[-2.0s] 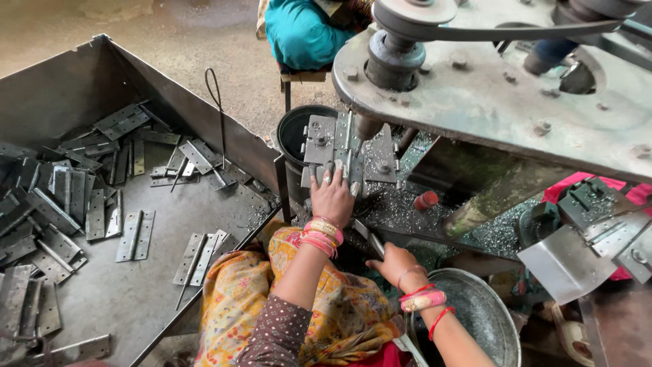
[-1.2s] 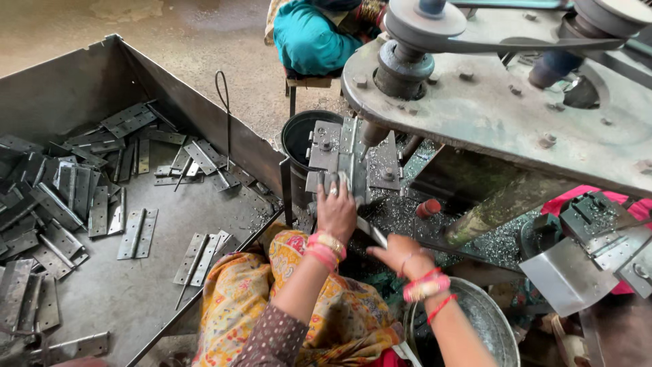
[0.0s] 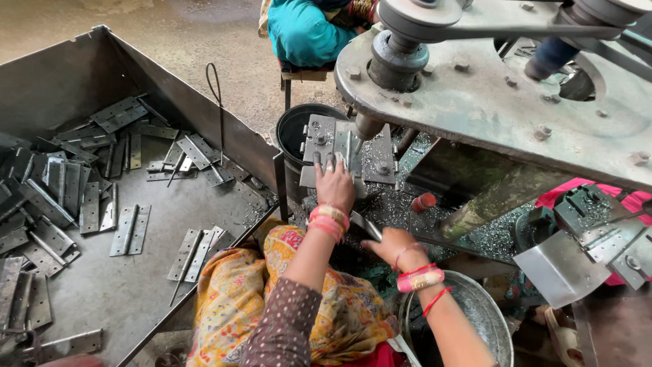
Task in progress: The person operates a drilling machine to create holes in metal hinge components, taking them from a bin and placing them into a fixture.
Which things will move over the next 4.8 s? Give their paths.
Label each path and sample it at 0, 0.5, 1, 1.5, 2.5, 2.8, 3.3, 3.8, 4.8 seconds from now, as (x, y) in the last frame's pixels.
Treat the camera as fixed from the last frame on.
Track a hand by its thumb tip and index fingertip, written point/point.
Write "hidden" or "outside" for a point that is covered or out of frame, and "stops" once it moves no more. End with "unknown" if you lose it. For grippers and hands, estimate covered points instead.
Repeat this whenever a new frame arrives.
steel butt hinge: (347, 153) (347, 145) (346, 141) (360, 194) (348, 171) (348, 168) (346, 159) (348, 148) (348, 132)
metal drill feed lever: (369, 228) (366, 231) (366, 244) (378, 232) (371, 234) (366, 244) (367, 249) (368, 249) (384, 238)
left hand: (347, 177)/(342, 175) (342, 176)/(340, 175) (341, 166)/(337, 166) (353, 206)/(354, 196) (350, 194)/(344, 184) (345, 197)/(341, 188) (347, 181)/(341, 172) (346, 176)/(343, 170) (270, 183)/(266, 169)
right hand: (366, 248)/(386, 252) (366, 253)/(385, 250) (362, 259)/(381, 258) (388, 206)/(409, 195) (367, 243)/(385, 229) (365, 272)/(383, 260) (368, 269)/(384, 265) (364, 268)/(381, 260) (383, 255)/(401, 262)

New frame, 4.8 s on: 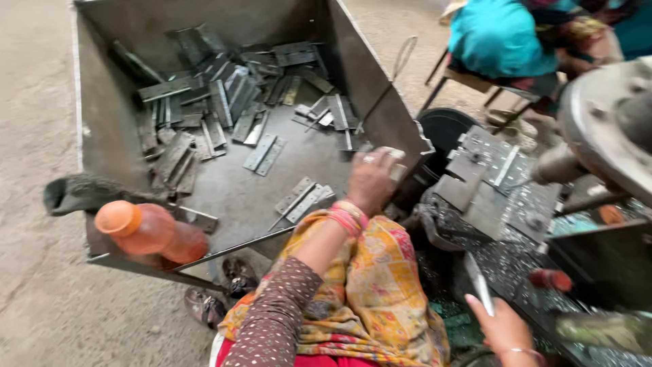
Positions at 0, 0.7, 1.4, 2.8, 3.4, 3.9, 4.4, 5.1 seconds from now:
steel butt hinge: (265, 155) (244, 207) (251, 217) (497, 205) (497, 205) (495, 188) (494, 187) (499, 188)
metal drill feed lever: (479, 283) (483, 281) (473, 273) (463, 277) (453, 284) (464, 280) (470, 268) (454, 286)
left hand: (395, 174)/(398, 159) (246, 220)/(241, 217) (244, 206)/(248, 192) (467, 223)/(467, 211) (466, 223)/(463, 216) (472, 207)/(468, 192) (467, 214)/(461, 205) (467, 210)/(464, 195)
right hand: (469, 299)/(483, 316) (477, 297)/(490, 312) (465, 287)/(477, 304) (451, 290)/(469, 301) (442, 301)/(461, 309) (449, 289)/(470, 301) (455, 284)/(474, 297) (442, 299)/(459, 307)

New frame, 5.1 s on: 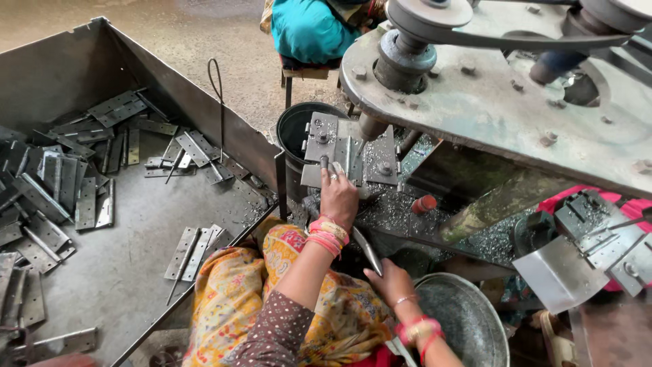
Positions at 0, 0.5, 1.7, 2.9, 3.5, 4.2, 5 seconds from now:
steel butt hinge: (348, 158) (350, 145) (357, 181) (351, 167) (351, 159) (350, 148) (351, 143)
metal drill feed lever: (368, 252) (368, 236) (377, 235) (373, 231) (373, 230) (370, 234) (366, 246)
left hand: (346, 184)/(338, 172) (349, 171)/(343, 163) (354, 211)/(350, 206) (356, 191)/(346, 180) (348, 184)/(344, 175) (350, 175)/(347, 167) (347, 178)/(345, 174)
right hand: (363, 268)/(380, 266) (363, 258)/(383, 258) (384, 216)/(407, 205) (376, 223)/(399, 212) (368, 250)/(388, 241) (364, 255)/(385, 255) (364, 270)/(381, 267)

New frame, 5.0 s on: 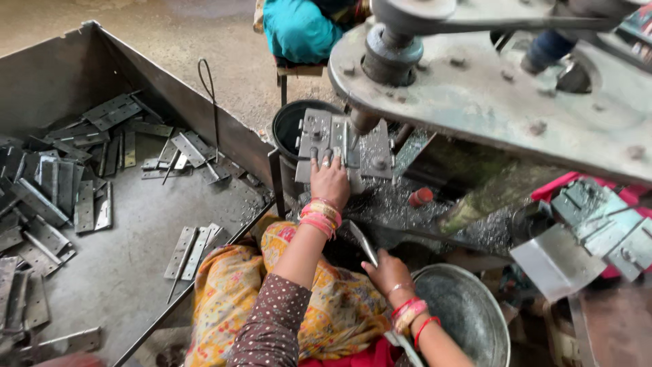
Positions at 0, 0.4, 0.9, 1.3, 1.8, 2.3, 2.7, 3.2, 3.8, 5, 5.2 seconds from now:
metal drill feed lever: (364, 244) (367, 234) (377, 225) (357, 216) (329, 204) stops
wire hook with loop handle: (214, 101) (214, 101) (214, 101) (214, 101) (220, 97) (108, 78) (180, 231) (95, 197) (19, 167) outside outside
left hand: (341, 176)/(339, 172) (341, 164)/(339, 159) (325, 217)/(321, 200) (298, 220)/(290, 203) (288, 208)/(278, 193) (248, 198)/(248, 185) (204, 254)/(216, 243) (188, 269)/(178, 261) (49, 200)/(26, 197) (2, 245)/outside (31, 237)/outside
right hand: (362, 267)/(379, 264) (362, 256)/(383, 253) (377, 241)/(396, 232) (271, 156)/(277, 123) (232, 66)/(235, 56) (189, 120)/(186, 124) (199, 284)/(183, 284) (242, 120)/(241, 84) (263, 118)/(277, 109) stops

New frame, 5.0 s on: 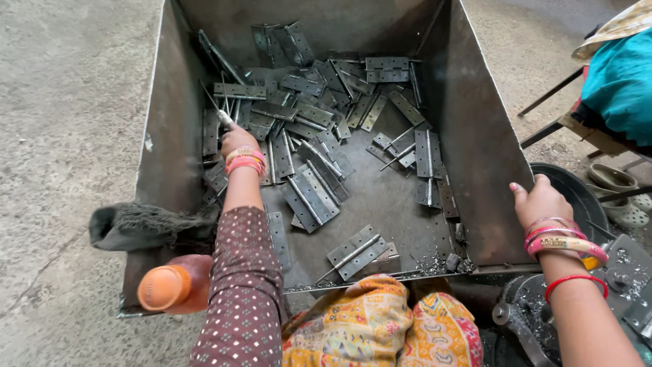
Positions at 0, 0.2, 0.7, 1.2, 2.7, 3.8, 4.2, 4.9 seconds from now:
wire hook with loop handle: (216, 97) (230, 107) (263, 177) (301, 92) (390, 73) (393, 85) (376, 174) (346, 94)
left hand: (235, 131)/(221, 121) (252, 137)/(233, 121) (287, 234)/(275, 217) (311, 150)/(303, 133) (393, 110)/(387, 97) (392, 122)/(388, 121) (354, 225)/(355, 214) (344, 134)/(340, 127)
right hand: (513, 185)/(538, 181) (512, 186)/(536, 180) (510, 186)/(533, 183) (512, 188)/(535, 185) (510, 198)/(530, 198) (505, 197)/(521, 201) stops

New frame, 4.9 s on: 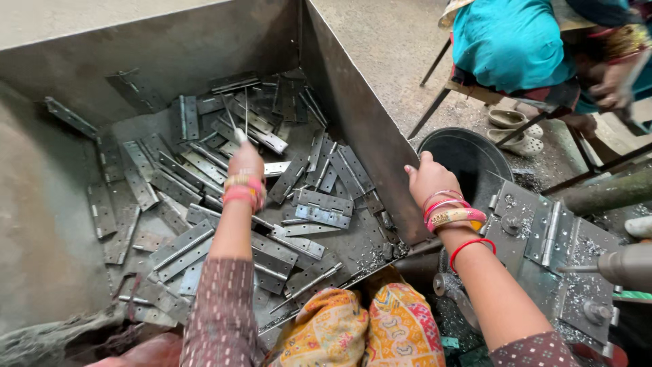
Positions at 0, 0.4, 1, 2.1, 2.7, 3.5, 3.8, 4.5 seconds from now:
wire hook with loop handle: (236, 110) (243, 182) (257, 218) (278, 159) (216, 127) (223, 148) (190, 103) (299, 180)
left hand: (248, 151)/(244, 145) (248, 246)/(245, 231) (258, 296)/(250, 273) (275, 209)/(277, 199) (236, 205)/(227, 186) (236, 216)/(229, 200) (214, 136)/(208, 135) (301, 258)/(296, 238)

